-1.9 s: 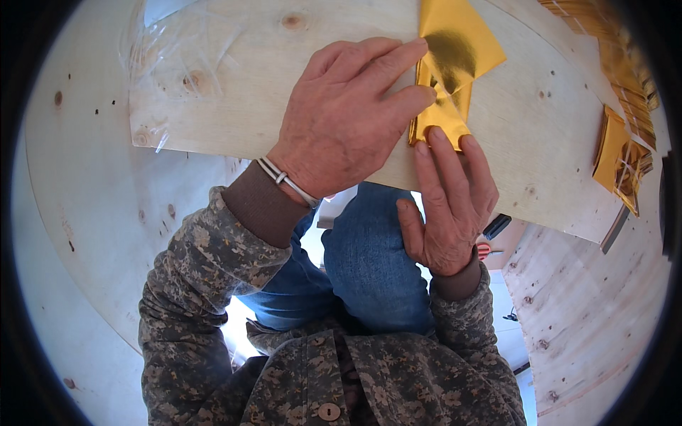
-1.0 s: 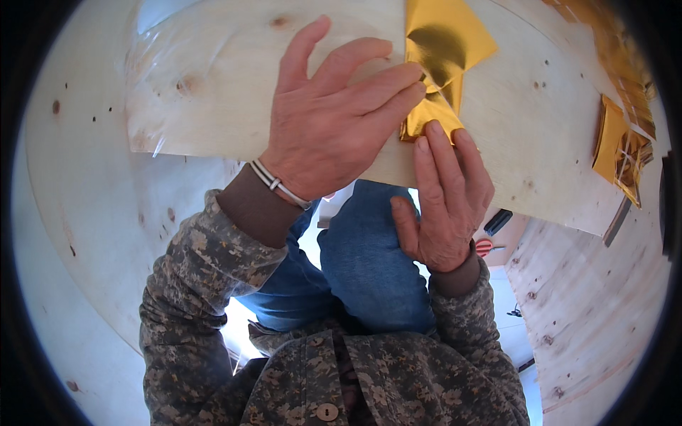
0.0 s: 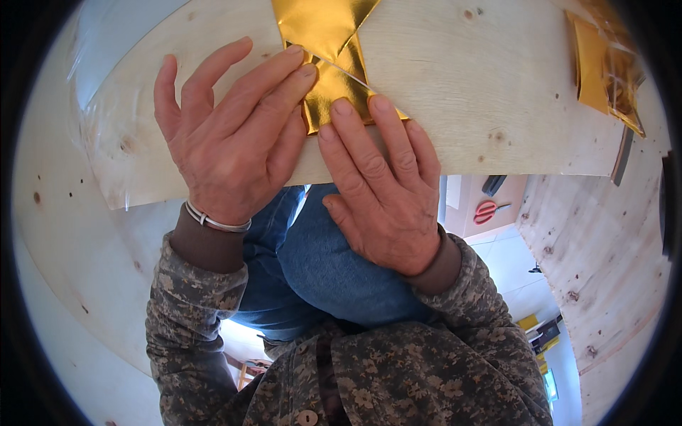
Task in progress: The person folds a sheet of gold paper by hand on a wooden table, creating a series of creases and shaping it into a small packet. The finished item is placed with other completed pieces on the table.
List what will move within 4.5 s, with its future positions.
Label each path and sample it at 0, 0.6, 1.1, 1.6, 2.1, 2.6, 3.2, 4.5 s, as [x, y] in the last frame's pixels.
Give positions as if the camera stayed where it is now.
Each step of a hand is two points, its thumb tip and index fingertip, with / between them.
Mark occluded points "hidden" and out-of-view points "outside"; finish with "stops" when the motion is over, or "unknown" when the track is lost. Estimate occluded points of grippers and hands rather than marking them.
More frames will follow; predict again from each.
folded gold foil paper: [332, 55] [330, 60] [332, 46] [331, 31] [333, 30] [335, 31] [334, 35] [333, 37]
left hand: [288, 98]/[304, 72] [282, 99]/[301, 73] [279, 107]/[314, 74] [288, 105]/[317, 71] [294, 105]/[320, 66] [294, 103]/[321, 66] [289, 101]/[318, 65] [284, 104]/[313, 63]
right hand: [329, 194]/[324, 131] [340, 187]/[326, 135] [331, 192]/[334, 123] [322, 186]/[334, 111] [320, 185]/[339, 105] [328, 179]/[336, 105] [321, 175]/[332, 107] [327, 170]/[347, 101]

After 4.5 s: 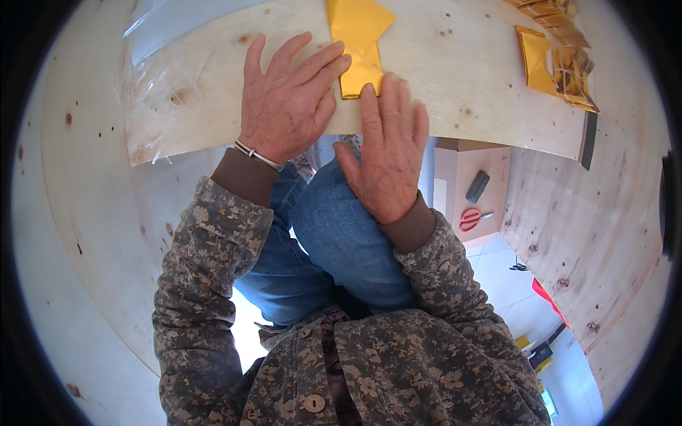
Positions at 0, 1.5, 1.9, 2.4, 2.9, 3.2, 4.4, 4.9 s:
folded gold foil paper: [360, 45] [359, 49] [358, 41] [359, 36] [362, 53] [361, 91] outside outside
left hand: [321, 85]/[345, 60] [325, 88]/[345, 65] [327, 83]/[349, 59] [337, 82]/[346, 55] [348, 121]/[351, 72] [347, 131]/[359, 113] outside/[293, 422] outside
right hand: [343, 144]/[366, 86] [346, 152]/[358, 96] [347, 145]/[351, 93] [348, 145]/[349, 91] [397, 148]/[419, 99] [425, 176]/[453, 144] outside/[377, 424] outside

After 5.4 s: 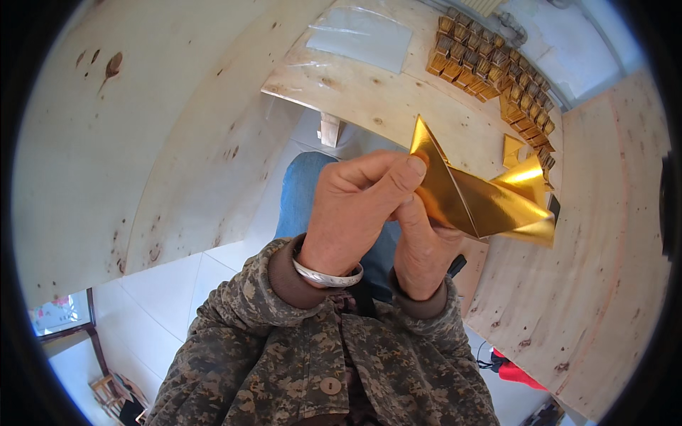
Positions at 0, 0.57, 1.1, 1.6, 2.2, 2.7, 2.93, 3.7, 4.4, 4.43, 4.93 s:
folded gold foil paper: [480, 199] [488, 224] [494, 232] [493, 224] [489, 230] [489, 229] [490, 226] [488, 229] [492, 238] [490, 238] [491, 244]
left hand: [413, 162]/[424, 167] [434, 166]/[446, 170] [443, 170]/[454, 175] [445, 171]/[454, 176] [438, 171]/[451, 177] [438, 181]/[448, 181] [430, 194]/[440, 192] [429, 187]/[438, 184] [431, 193]/[441, 188] [434, 190]/[442, 188] [438, 186]/[445, 187]
right hand: [396, 200]/[416, 161] [406, 209]/[429, 174] [425, 216]/[438, 186] [426, 222]/[433, 193] [422, 227]/[430, 199] [419, 224]/[426, 200] [425, 220]/[430, 202] [419, 221]/[432, 193] [423, 227]/[433, 203] stops

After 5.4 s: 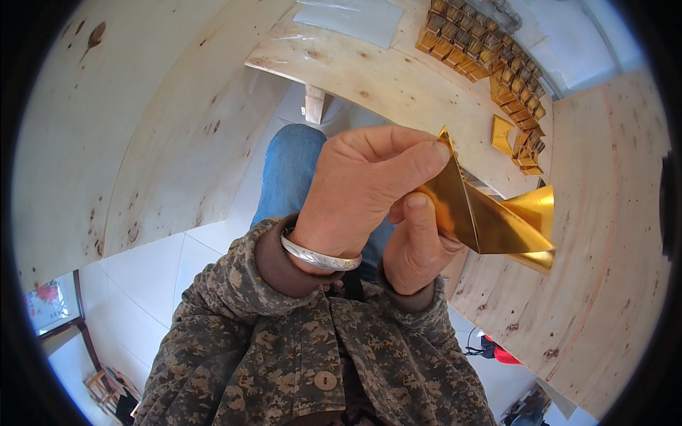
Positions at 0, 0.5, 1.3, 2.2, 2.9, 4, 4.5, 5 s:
folded gold foil paper: [486, 217] [483, 211] [481, 208] [481, 160] [389, 89] [382, 87] stops
left hand: [426, 150]/[440, 155] [427, 153]/[439, 157] [415, 139]/[425, 147] [418, 95]/[429, 100] [374, 79]/[364, 58] [375, 127]/[389, 96] [375, 119]/[389, 93] [376, 120]/[388, 96]
right hand: [415, 203]/[422, 174] [412, 207]/[420, 176] [414, 203]/[409, 189] [430, 144]/[446, 131] [416, 99]/[417, 87] [408, 111]/[407, 93] stops

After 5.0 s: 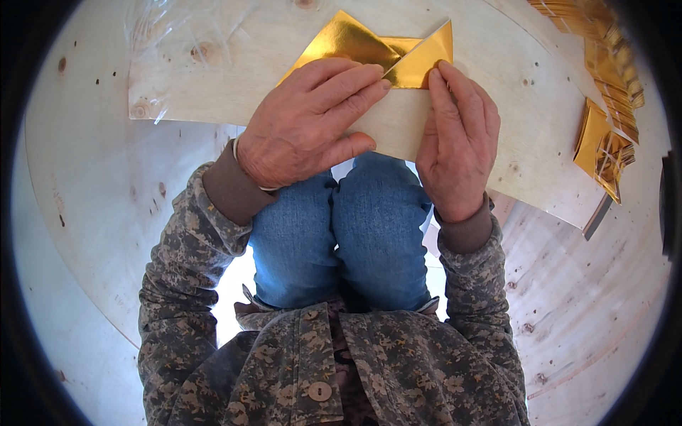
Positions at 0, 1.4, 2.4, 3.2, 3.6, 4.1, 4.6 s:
folded gold foil paper: [375, 55] [384, 54] [358, 48] [382, 57] [367, 46] [378, 51] [383, 51]
left hand: [366, 142]/[387, 84] [375, 151]/[384, 81] [433, 165]/[453, 60] [451, 120]/[464, 25] [440, 167]/[451, 56] [444, 80]/[452, 13] [361, 128]/[369, 65]
right hand: [435, 111]/[433, 71] [383, 141]/[398, 83] [381, 137]/[393, 83] [383, 144]/[395, 89] [380, 137]/[394, 82] [386, 137]/[397, 85] [376, 130]/[396, 74]

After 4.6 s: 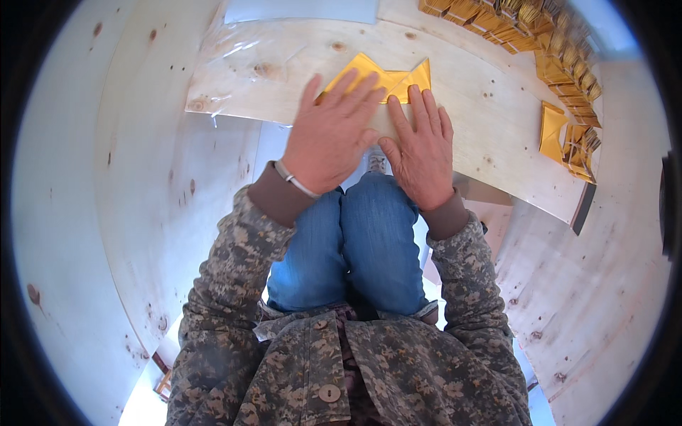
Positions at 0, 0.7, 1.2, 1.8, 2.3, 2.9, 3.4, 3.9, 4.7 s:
folded gold foil paper: [386, 81] [381, 80] [388, 81] [394, 75] [408, 64] [414, 113] [406, 116] [407, 116] [413, 99]
left hand: [372, 132]/[377, 88] [345, 126]/[325, 82] [340, 75]/[323, 72] [391, 91]/[376, 84] [405, 76]/[389, 51] [396, 124]/[414, 114] [384, 138]/[392, 119] [378, 134]/[391, 120] [385, 130]/[389, 121]
right hand: [382, 139]/[395, 98] [381, 133]/[406, 92] [388, 132]/[410, 100] [391, 137]/[413, 101] [392, 141]/[416, 98] [425, 132]/[426, 102] [420, 144]/[412, 123] [420, 148]/[415, 130] [421, 145]/[423, 126]

